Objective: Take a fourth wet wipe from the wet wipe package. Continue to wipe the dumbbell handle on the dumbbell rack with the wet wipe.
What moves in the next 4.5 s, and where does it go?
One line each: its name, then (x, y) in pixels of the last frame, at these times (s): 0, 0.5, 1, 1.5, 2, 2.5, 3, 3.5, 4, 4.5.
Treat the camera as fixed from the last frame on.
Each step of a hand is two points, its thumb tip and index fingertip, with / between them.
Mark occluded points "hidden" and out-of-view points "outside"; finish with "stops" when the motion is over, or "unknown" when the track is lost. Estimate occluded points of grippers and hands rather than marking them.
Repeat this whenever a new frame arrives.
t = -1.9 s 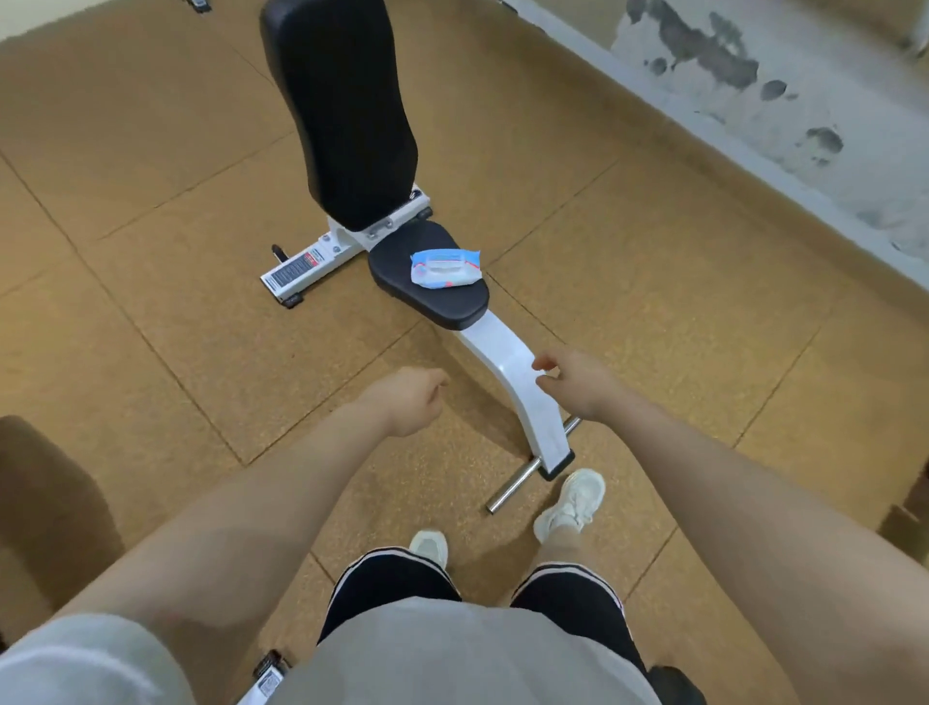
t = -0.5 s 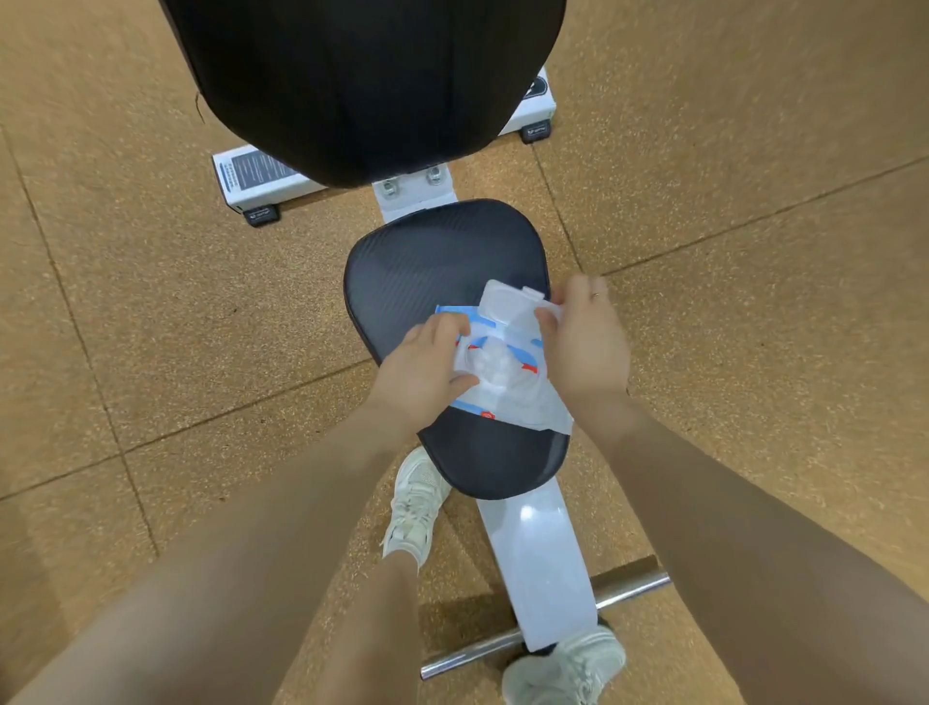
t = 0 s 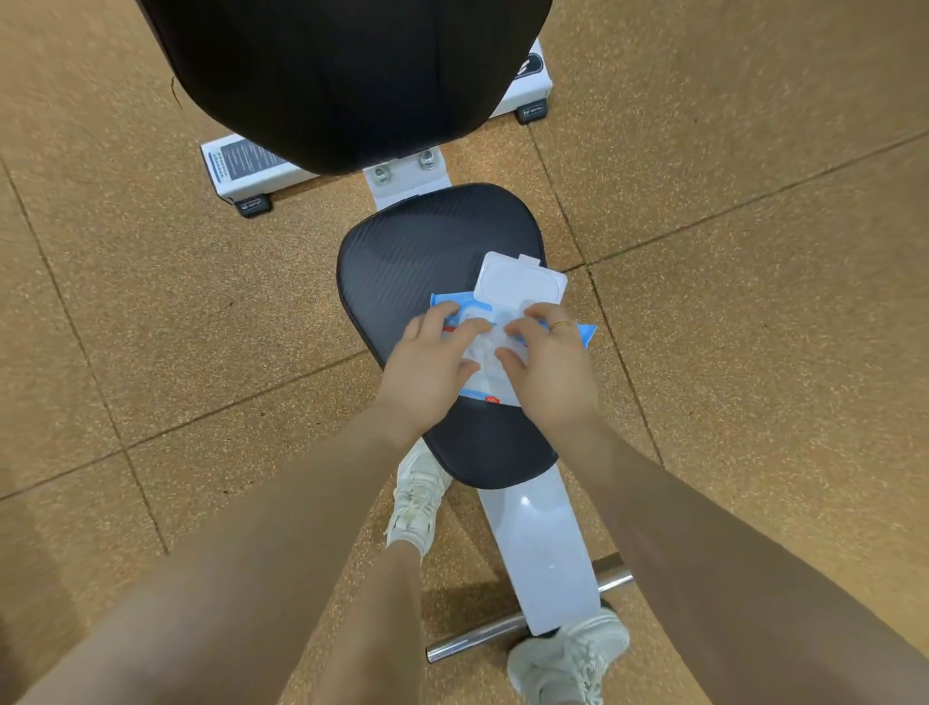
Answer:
blue and white wet wipe package: (496, 353) (496, 352) (520, 354) (518, 351) outside hidden hidden hidden hidden hidden
white wet wipe: hidden (572, 354) (610, 369) (639, 395) outside hidden hidden hidden outside outside
left hand: (472, 355)/(480, 316) (466, 351)/(461, 322) (545, 276)/(536, 264) (497, 379)/(512, 355) outside unknown
right hand: (505, 343)/(512, 322) (620, 316)/(633, 319) (651, 312)/(643, 321) (666, 344)/(671, 348) outside unknown

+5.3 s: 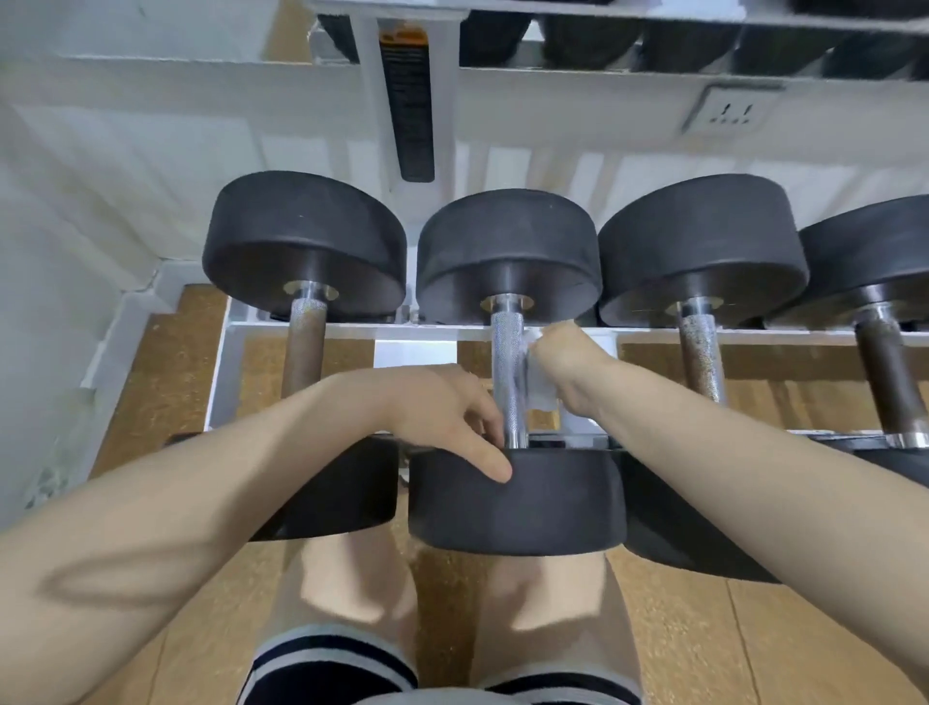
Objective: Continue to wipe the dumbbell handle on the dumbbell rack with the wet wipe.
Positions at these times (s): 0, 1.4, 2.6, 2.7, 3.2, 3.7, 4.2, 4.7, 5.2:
white wet wipe: (539, 372) (555, 417) (511, 417) (507, 417) (522, 349) (526, 341) (519, 404) (553, 412) (485, 405)
left hand: (514, 468)/(506, 451) (502, 456)/(497, 457) (498, 456)/(498, 455) (498, 457)/(501, 456) (498, 452)/(503, 454) (495, 464)/(480, 448) (494, 455)/(481, 444) (497, 458)/(483, 444) (388, 495)/(391, 468)
right hand: (539, 350)/(537, 352) (543, 395)/(539, 398) (489, 422)/(490, 435) (506, 417)/(492, 439) (530, 330)/(503, 329) (538, 313)/(509, 323) (525, 346)/(502, 379) (545, 379)/(533, 390) (532, 402)/(469, 393)

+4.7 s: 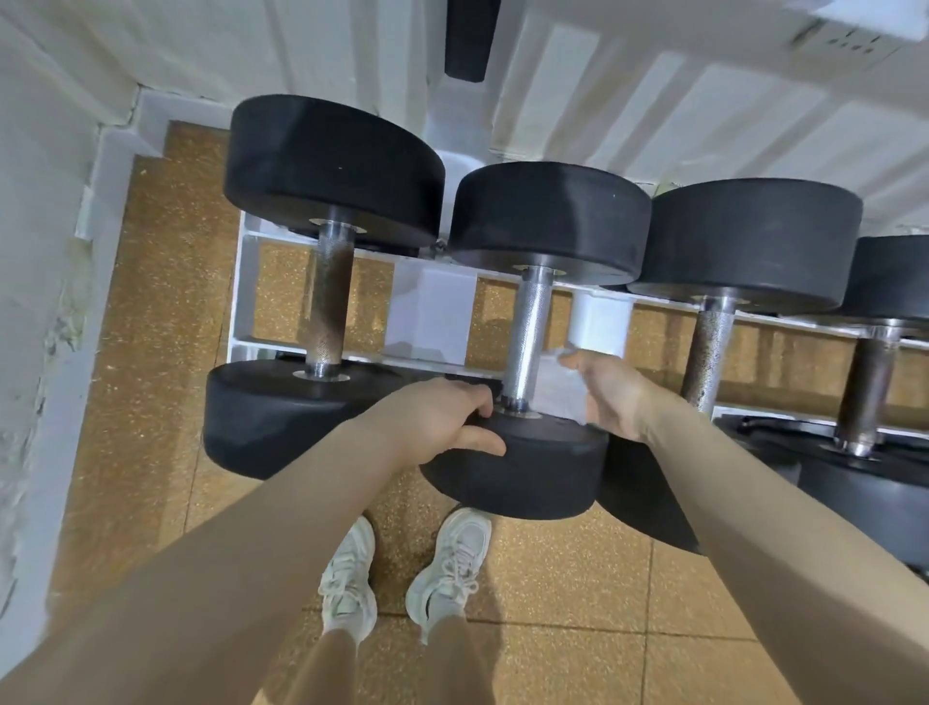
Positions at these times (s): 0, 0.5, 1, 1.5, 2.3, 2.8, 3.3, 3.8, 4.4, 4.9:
white wet wipe: (559, 387) (499, 375) (399, 350) (372, 265) (340, 275) (340, 244) (294, 337) (295, 279) (300, 297) (365, 280)
left hand: (506, 441)/(493, 414) (408, 456)/(412, 433) (309, 425)/(317, 359) (250, 412)/(272, 375) (254, 408)/(285, 369) stops
right hand: (559, 356)/(544, 360) (543, 382)/(486, 361) (419, 336)/(419, 336) (383, 250)/(363, 270) (358, 261)/(314, 261) (353, 256)/(338, 213) (310, 361)/(283, 358) (314, 324)/(289, 314) (316, 338)/(307, 318) (378, 275)/(356, 258)

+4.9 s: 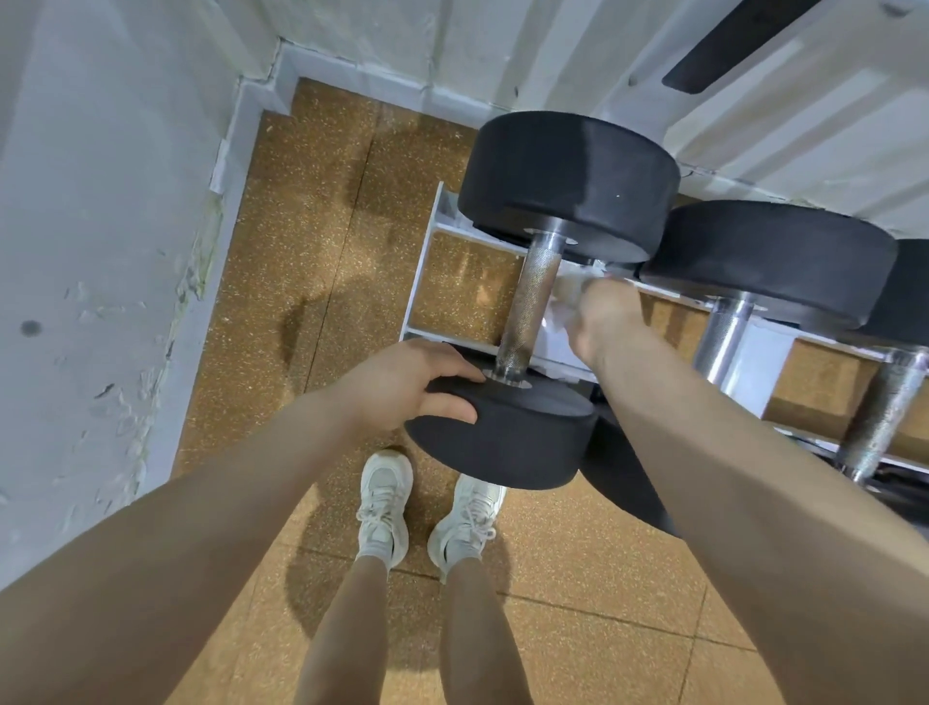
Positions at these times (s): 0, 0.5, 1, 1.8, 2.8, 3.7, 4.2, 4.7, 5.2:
white wet wipe: (569, 294) (566, 318) (542, 364) (505, 353) (520, 371) (529, 298) (516, 268) (570, 289) (554, 367)
right hand: (579, 289)/(568, 272) (582, 318)/(558, 311) (549, 358)/(527, 343) (523, 393)/(482, 376) (530, 400)/(495, 377) (548, 268)/(526, 281) (565, 257)/(529, 261) (572, 310)/(556, 275) (584, 369)/(538, 371)

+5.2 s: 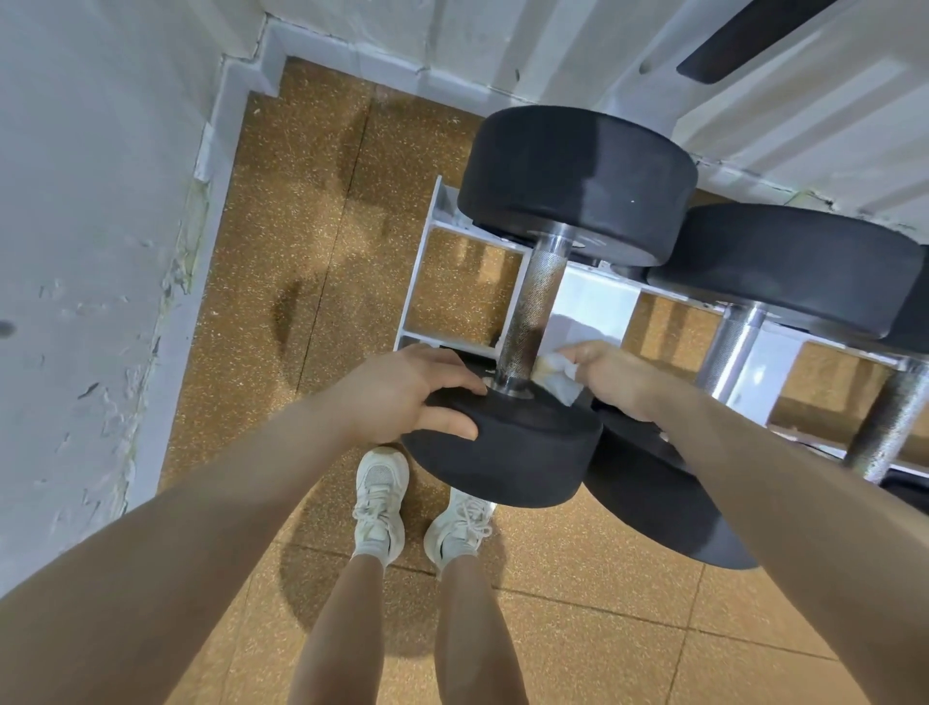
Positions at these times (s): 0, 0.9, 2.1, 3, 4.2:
white wet wipe: (557, 374) (571, 270) (493, 339) hidden outside
right hand: (589, 376)/(541, 377) (561, 282)/(533, 271) (502, 377)/(473, 370) unknown

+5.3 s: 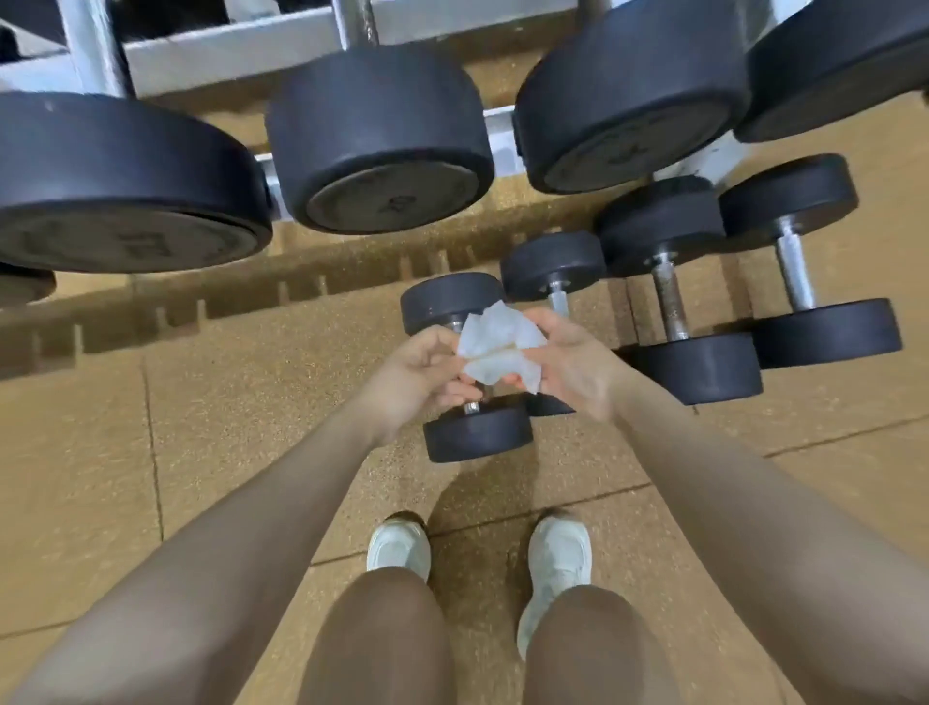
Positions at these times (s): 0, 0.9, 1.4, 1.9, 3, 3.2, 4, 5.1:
white wet wipe: (499, 346) (457, 358) (443, 362) (431, 347) (485, 380) (485, 363) (462, 336) (477, 359)
left hand: (469, 357)/(474, 355) (468, 422)/(468, 410) (463, 419)/(467, 409) stops
right hand: (507, 351)/(498, 334) (458, 396)/(456, 400) (460, 358)/(436, 352) (452, 347)/(425, 340) (487, 374)/(475, 374) (487, 356)/(482, 349) (464, 342)/(464, 333) (482, 353)/(476, 356)

